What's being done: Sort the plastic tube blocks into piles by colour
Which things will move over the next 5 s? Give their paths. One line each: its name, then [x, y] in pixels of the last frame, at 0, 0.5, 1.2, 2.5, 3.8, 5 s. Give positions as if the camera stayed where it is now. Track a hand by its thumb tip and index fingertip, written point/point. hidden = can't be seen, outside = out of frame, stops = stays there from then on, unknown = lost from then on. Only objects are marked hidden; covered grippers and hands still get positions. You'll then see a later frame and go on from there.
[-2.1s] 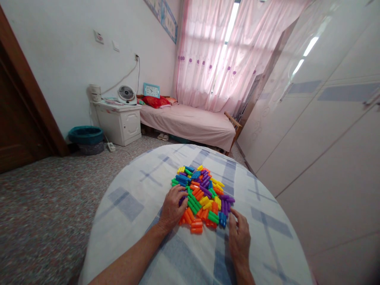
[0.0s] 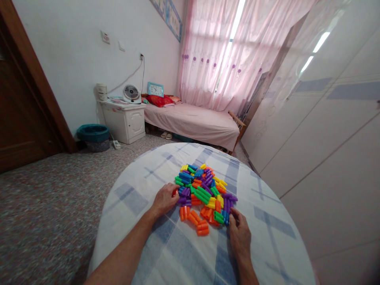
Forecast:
orange tube block: [175, 192] [161, 183] [163, 179] stops
orange tube block: [185, 213] [185, 213] [188, 211] [163, 186] hidden [152, 184]
orange tube block: [195, 200] [195, 200] [195, 200] [195, 200] [160, 179] [164, 178]
orange tube block: [194, 218] [194, 218] [194, 218] [194, 218] [194, 218] [192, 209]
left hand: [177, 193]/[180, 189] [164, 186]/[166, 180] [195, 213]/[196, 206] [165, 186]/[165, 178] [164, 178]/[166, 174] [193, 213]/[196, 203]

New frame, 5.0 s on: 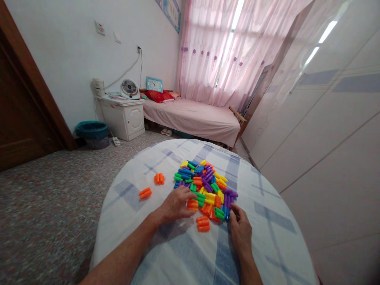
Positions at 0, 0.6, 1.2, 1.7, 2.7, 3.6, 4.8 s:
orange tube block: [159, 180] [159, 180] [159, 180] [159, 180] [159, 180] [159, 180] [163, 174]
orange tube block: [192, 205] [162, 178] [160, 186] [160, 186] [160, 186] [160, 186] [162, 183]
orange tube block: [203, 224] [203, 224] [204, 223] [177, 184] [155, 177] hidden hidden
orange tube block: [198, 181] [198, 181] [198, 181] [198, 181] [199, 181] [162, 166] [160, 169]
left hand: [194, 209]/[197, 199] [166, 180]/[167, 174] [204, 227]/[206, 218] [179, 188]/[180, 178] [195, 188]/[199, 179] [161, 169]/[163, 165] [167, 189]/[167, 170]

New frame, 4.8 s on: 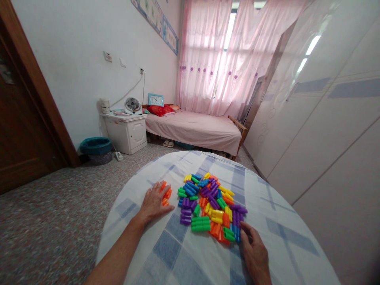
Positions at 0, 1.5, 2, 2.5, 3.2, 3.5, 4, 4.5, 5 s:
orange tube block: [167, 192] [172, 181] [172, 181] [172, 181] [181, 175] stops
orange tube block: [165, 201] [171, 189] [171, 189] [171, 189] [182, 181] [179, 183] stops
orange tube block: [163, 185] [169, 176] [169, 176] [169, 176] [178, 171] stops
blue tube block: hidden hidden [204, 191] [204, 191] [204, 191] [204, 191] [196, 184] [171, 199] [170, 197]
yellow tube block: [188, 178] [188, 178] [191, 175] [197, 178] stops
left hand: [171, 207]/[170, 185] [204, 191]/[201, 182] [195, 173]/[194, 169] [201, 175]/[201, 172] [186, 179]/[184, 172] [208, 198]/[208, 183] [199, 187]/[200, 181] [171, 205]/[176, 190] [205, 192]/[209, 187]
right hand: [242, 230]/[240, 223] [218, 216]/[229, 203] [247, 210]/[253, 204] [246, 210]/[248, 203] [242, 212]/[246, 204] stops

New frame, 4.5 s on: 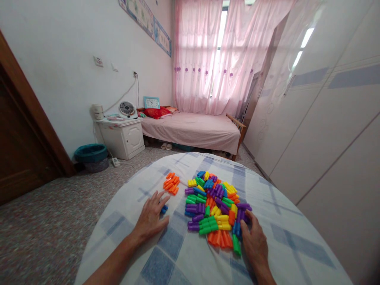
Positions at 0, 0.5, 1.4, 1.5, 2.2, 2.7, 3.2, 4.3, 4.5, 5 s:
blue tube block: [201, 188] [202, 193] [162, 192] [158, 199] [154, 199] stops
blue tube block: [189, 214] [189, 214] [189, 214] [189, 214] [191, 215] [192, 215] [191, 215] [153, 215] [151, 210] [151, 210]
left hand: [164, 215]/[170, 198] [202, 198]/[206, 192] [165, 194]/[169, 184] [163, 199]/[166, 192] [185, 222]/[190, 217] [189, 218]/[192, 212] [190, 223]/[194, 210] [158, 213]/[164, 200] [190, 201]/[194, 195] [215, 197]/[214, 191]
right hand: [244, 219]/[245, 210] [244, 220]/[244, 211] [244, 220]/[244, 212] [243, 219]/[244, 212] [237, 212]/[241, 207] [240, 209]/[241, 203] [239, 210]/[240, 205] stops

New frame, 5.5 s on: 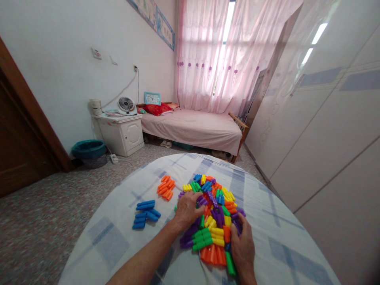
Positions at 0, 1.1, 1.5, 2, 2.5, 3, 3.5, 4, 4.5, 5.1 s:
orange tube block: [170, 184] [170, 184] [178, 177] stops
orange tube block: [168, 195] [168, 194] [178, 185] stops
orange tube block: [166, 179] [167, 179] [175, 173] stops
purple tube block: [184, 196] [184, 196] [184, 196] [185, 196] [172, 193] [146, 189] [143, 195] [141, 192] [146, 185] hidden
left hand: [203, 206]/[203, 196] [167, 202]/[168, 179] [179, 190]/[177, 176] [182, 200]/[187, 195] [171, 197]/[174, 193] [146, 194]/[150, 186] [147, 200]/[149, 192] [144, 194]/[144, 188] [151, 187]/[149, 184] [189, 215]/[193, 211]

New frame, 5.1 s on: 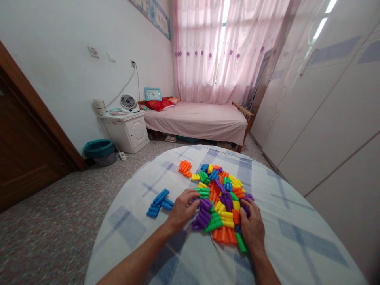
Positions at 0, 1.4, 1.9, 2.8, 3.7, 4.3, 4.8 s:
blue tube block: [213, 175] [181, 176] [165, 187] stops
blue tube block: [204, 167] [204, 167] [204, 167] [206, 167] [161, 183] stops
green tube block: [203, 177] [203, 177] [203, 177] [203, 177] [203, 177] [202, 176] [217, 185]
left hand: [199, 201]/[203, 197] [181, 182]/[181, 172] [170, 183]/[167, 178] [206, 170]/[207, 164] [162, 183]/[165, 177] [204, 179]/[202, 176] [215, 189]/[219, 181]

